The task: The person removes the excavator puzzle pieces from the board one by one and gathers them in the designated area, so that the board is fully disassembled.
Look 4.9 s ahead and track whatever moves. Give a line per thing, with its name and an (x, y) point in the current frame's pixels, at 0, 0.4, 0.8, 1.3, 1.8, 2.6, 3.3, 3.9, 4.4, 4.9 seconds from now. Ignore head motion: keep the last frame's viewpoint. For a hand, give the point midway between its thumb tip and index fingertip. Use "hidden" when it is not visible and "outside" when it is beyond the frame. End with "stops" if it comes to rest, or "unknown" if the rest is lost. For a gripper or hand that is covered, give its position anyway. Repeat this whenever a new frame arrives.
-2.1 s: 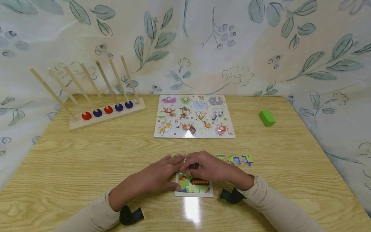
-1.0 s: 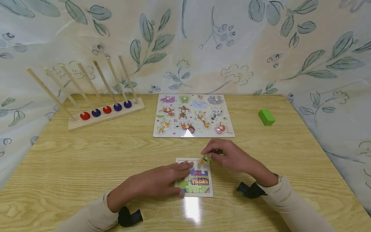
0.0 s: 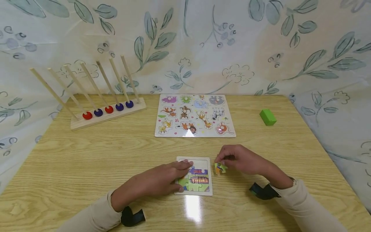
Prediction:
right hand: (220, 164) (222, 167) (223, 168) (223, 168) (225, 156) (206, 164) (196, 166) (195, 166) (193, 166) (192, 172)

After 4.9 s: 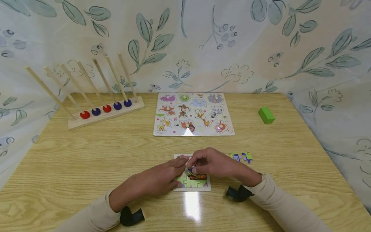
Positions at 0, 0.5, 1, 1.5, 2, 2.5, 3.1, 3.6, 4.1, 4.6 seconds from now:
purple and red center jigsaw piece: (192, 171) (195, 170) (200, 171) (213, 169) (221, 168) (225, 165) (232, 167) (234, 171) stops
right hand: (191, 171) (193, 165) (202, 163) (211, 162) (220, 161) (226, 159) (231, 162) (233, 166) (236, 167) (238, 165)

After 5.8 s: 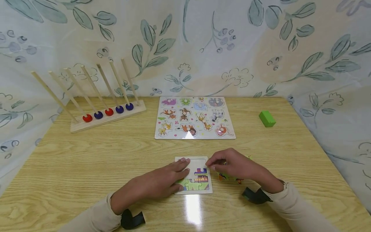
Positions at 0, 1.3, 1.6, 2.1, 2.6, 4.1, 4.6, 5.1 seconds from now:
purple striped jigsaw piece: (201, 172) (201, 172) (201, 172) (200, 174) (200, 175) (205, 172) (215, 171) (228, 170)
right hand: (210, 168) (201, 168) (200, 168) (198, 171) (198, 175) (206, 170) (215, 169) (230, 169)

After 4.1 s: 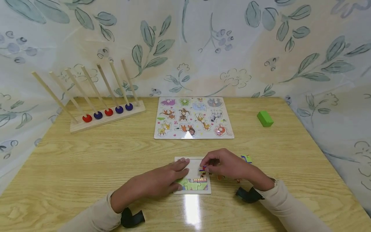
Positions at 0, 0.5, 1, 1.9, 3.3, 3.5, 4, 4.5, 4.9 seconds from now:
purple striped jigsaw piece: (205, 171) (214, 170) (227, 169) (242, 167) (248, 172) stops
right hand: (205, 169) (214, 168) (229, 168) (242, 165) (248, 172) (250, 172) (242, 167) (220, 166) (209, 168)

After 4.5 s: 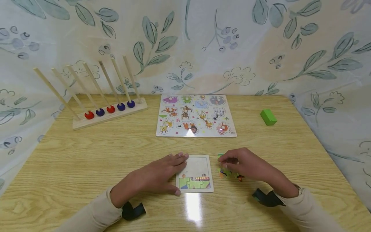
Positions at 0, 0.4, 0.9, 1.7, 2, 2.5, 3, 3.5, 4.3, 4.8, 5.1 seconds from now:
green and blue corner jigsaw piece: (184, 183) (184, 183) (184, 183) (184, 183) (184, 183) (183, 183) (183, 183) (185, 183) (202, 174) (217, 174) (221, 178)
right hand: (223, 165) (211, 167) (197, 170) (187, 177) (186, 177) (186, 177) (184, 181) (185, 178) (204, 170) (218, 171) (222, 174)

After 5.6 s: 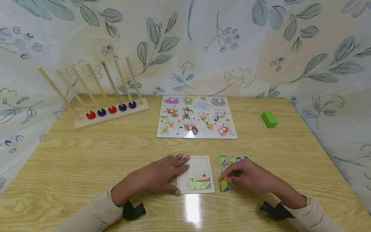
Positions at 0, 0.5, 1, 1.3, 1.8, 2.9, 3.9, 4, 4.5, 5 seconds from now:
right hand: (226, 181) (229, 184) (229, 183) (229, 182) (221, 180) (198, 179) (195, 182) (195, 181) (193, 181) (193, 184)

